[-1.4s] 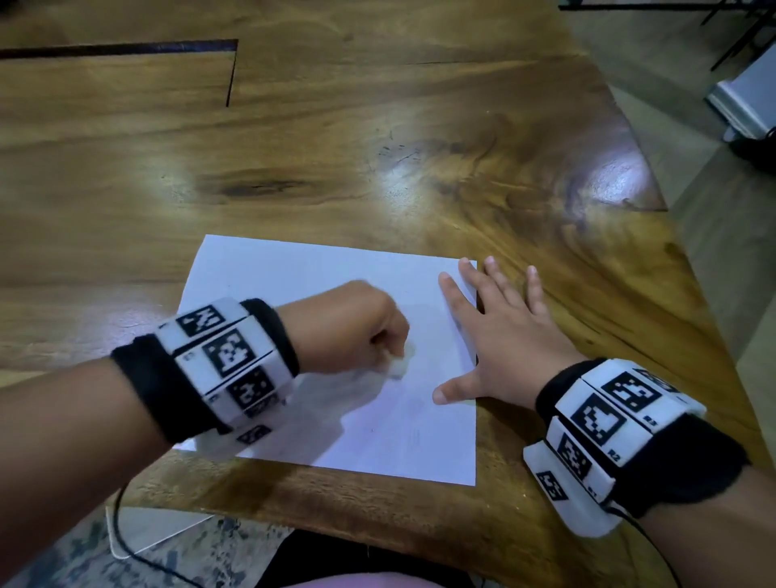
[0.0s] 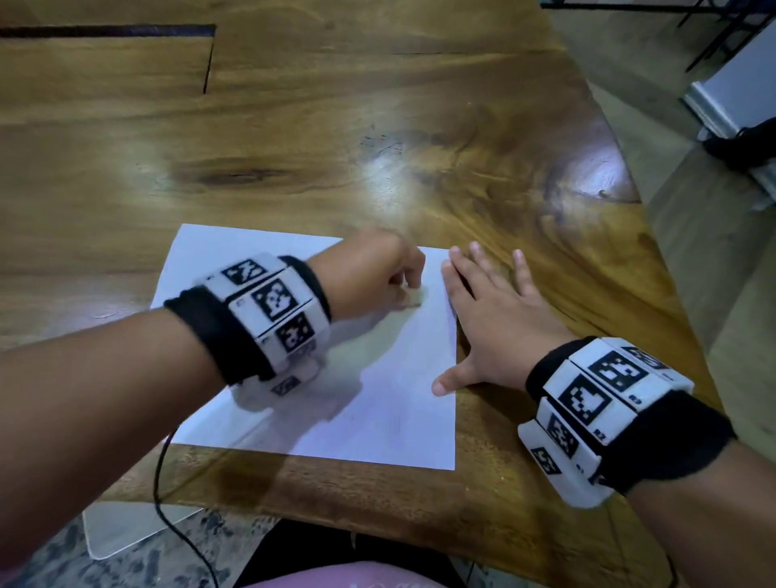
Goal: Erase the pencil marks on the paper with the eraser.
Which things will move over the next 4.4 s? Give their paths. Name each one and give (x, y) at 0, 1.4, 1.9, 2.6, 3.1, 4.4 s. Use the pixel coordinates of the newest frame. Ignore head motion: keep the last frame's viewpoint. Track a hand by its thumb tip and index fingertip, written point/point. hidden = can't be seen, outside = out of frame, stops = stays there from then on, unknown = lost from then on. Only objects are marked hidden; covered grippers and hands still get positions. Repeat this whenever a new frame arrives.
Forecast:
small white eraser: (412, 296) (411, 395) (402, 431) (431, 375) (425, 341) (383, 424)
left hand: (415, 299)/(416, 289) (408, 389)/(398, 398) (398, 427)/(386, 429) (435, 370)/(422, 368) (430, 338)/(423, 334) (383, 411)/(383, 411)
right hand: (423, 390)/(445, 254) (430, 415)/(419, 274) (431, 414)/(420, 276) (429, 416)/(418, 276) (439, 437)/(416, 282) (439, 437)/(421, 278)

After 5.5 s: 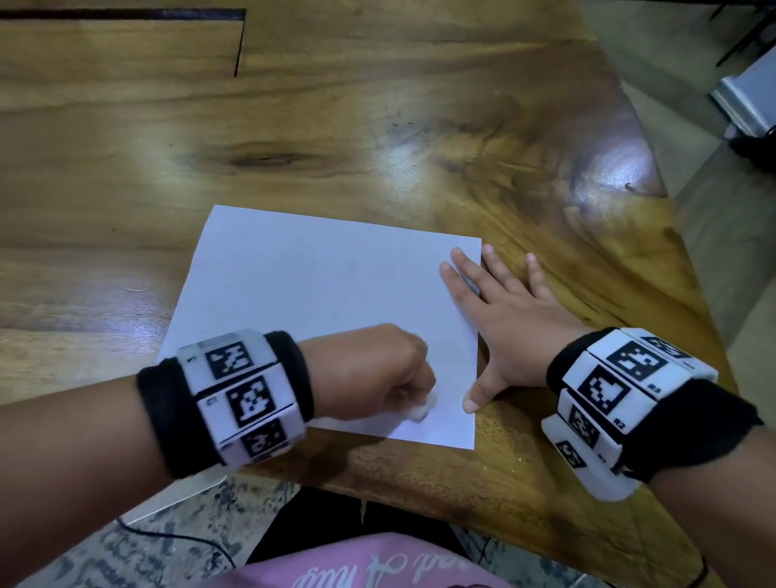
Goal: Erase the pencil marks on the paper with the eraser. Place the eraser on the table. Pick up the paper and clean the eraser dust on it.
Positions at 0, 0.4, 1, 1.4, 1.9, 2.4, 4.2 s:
small white eraser: (420, 409) (408, 392) (362, 306) (360, 160) (351, 157) (351, 157) hidden
white sheet of paper: (332, 318) (332, 318) (332, 318) (332, 318) (332, 318) (327, 319) outside
left hand: (418, 402)/(409, 406) (399, 386)/(390, 392) (351, 301)/(363, 298) (359, 155)/(364, 152) (267, 249)/(282, 208) (245, 340)/(236, 283) outside
right hand: (458, 418)/(445, 265) (460, 418)/(444, 265) (459, 414)/(446, 261) (453, 408)/(447, 255) (424, 299)/(455, 226) (432, 285)/(446, 253) outside

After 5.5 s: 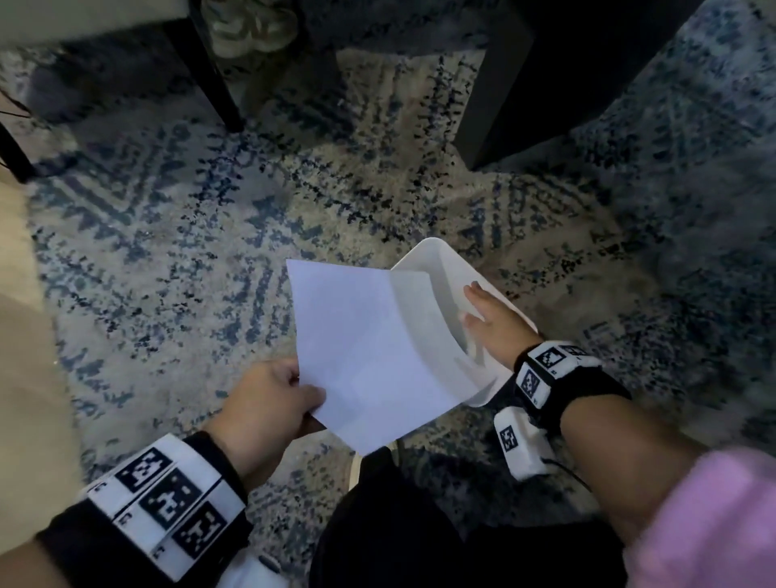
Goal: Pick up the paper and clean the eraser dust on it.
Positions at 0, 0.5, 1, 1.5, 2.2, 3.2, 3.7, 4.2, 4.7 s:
white sheet of paper: (378, 348) (392, 357) (399, 362) (387, 356) (405, 340) (394, 360) (392, 365) (404, 348) (393, 337)
left hand: (325, 393)/(346, 375) (366, 402)/(397, 368) (369, 404)/(410, 370) (347, 397)/(384, 368) (377, 375)/(404, 357) (348, 393)/(395, 365) (344, 392)/(389, 366) (358, 382)/(403, 345) (341, 368)/(375, 340)
right hand: (461, 315)/(464, 287) (410, 361)/(414, 330) (425, 338)/(437, 314) (440, 335)/(451, 323) (353, 345)/(353, 294) (402, 328)/(416, 293) (410, 352)/(420, 349) (363, 380)/(367, 327) (431, 370)/(438, 345)

